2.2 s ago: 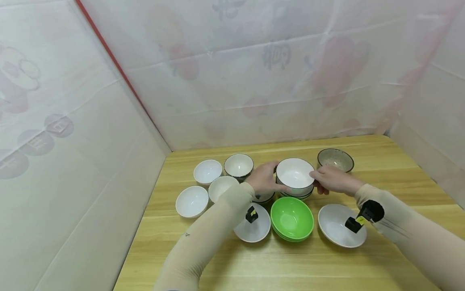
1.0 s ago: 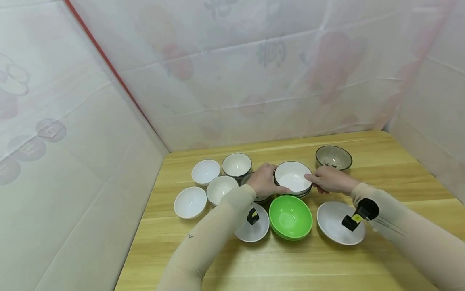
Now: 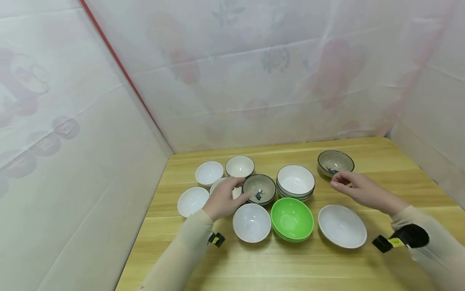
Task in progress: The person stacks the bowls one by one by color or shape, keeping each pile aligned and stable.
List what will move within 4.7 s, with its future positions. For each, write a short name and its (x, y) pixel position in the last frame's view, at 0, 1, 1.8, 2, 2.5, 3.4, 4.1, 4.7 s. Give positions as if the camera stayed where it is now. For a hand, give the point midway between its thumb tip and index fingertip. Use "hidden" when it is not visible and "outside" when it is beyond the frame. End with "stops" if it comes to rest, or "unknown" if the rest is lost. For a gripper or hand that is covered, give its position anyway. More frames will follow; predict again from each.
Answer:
plain white bowl: (342, 226) (342, 226) (341, 227) (340, 226) (339, 225) (339, 224) (342, 222) (339, 202)
left hand: (251, 188) (246, 226) stops
right hand: (338, 187) (353, 210) (349, 215) (350, 213) (350, 214) (352, 215) (354, 212) (352, 193)

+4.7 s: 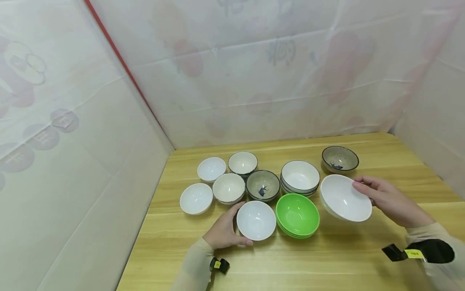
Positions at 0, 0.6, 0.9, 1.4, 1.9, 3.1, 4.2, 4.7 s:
plain white bowl: (346, 198) (294, 197) (276, 200) (261, 208) (256, 214) (256, 219) stops
right hand: (359, 189) (304, 183) (286, 186) (271, 194) (269, 199) (270, 207) (264, 220) (265, 222)

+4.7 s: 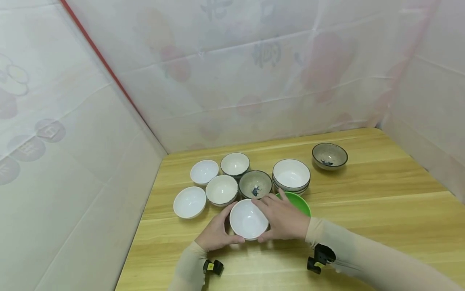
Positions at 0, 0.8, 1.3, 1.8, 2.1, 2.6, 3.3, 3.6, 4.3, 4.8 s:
plain white bowl: (248, 219) (264, 224) stops
plain white bowl: (190, 202) (190, 202) (190, 202) (190, 203) (190, 204) (184, 204) (199, 202) (209, 204) (235, 209) (245, 211)
left hand: (244, 222) (201, 201) (178, 199) (180, 204) (178, 207) (172, 207) (186, 202) (196, 202) (224, 201) (237, 204)

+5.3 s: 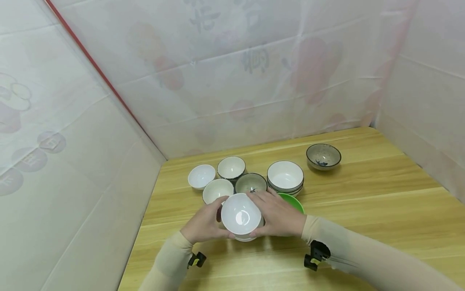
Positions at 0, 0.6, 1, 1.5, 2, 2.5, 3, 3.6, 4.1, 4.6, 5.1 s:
plain white bowl: (241, 214) (243, 218) (243, 217) (248, 223) stops
plain white bowl: (202, 176) (202, 176) (202, 176) (202, 176) (202, 176) (202, 177) (202, 176) (201, 177) (198, 176) (189, 171) (202, 176)
left hand: (237, 221) (239, 223) (239, 223) (225, 206) (195, 181) (189, 180) (190, 183) (193, 184) (190, 185) (180, 179) (192, 182)

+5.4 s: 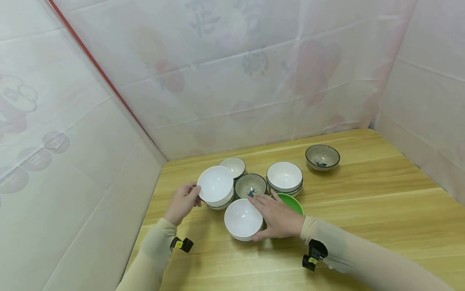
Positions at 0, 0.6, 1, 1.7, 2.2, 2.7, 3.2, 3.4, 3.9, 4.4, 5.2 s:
plain white bowl: (215, 184) (233, 205) (240, 211) (243, 216) stops
cream bowl with speckled rim: (219, 205) (219, 205) (219, 205) (219, 205) (219, 205) (219, 205) (219, 205) (219, 205) (219, 205) (218, 193) (217, 194)
left hand: (203, 187) (222, 204) (228, 208) (233, 212) (233, 211) (233, 211) (232, 211) (225, 205) (208, 196) (212, 199) (212, 199)
right hand: (254, 220) (255, 218) (254, 214) (255, 218) (255, 218) (256, 218) (256, 217) (256, 216) (265, 206) (273, 200) (273, 196)

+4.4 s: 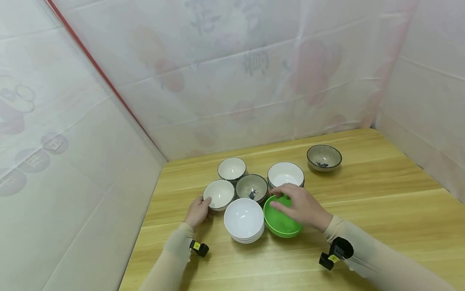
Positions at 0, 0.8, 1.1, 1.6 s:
cream bowl with speckled rim: (219, 196) (219, 196) (216, 196) (209, 184)
left hand: (212, 200) (212, 200) (210, 201) (203, 189)
right hand: (274, 201) (275, 197) (275, 196) (274, 190)

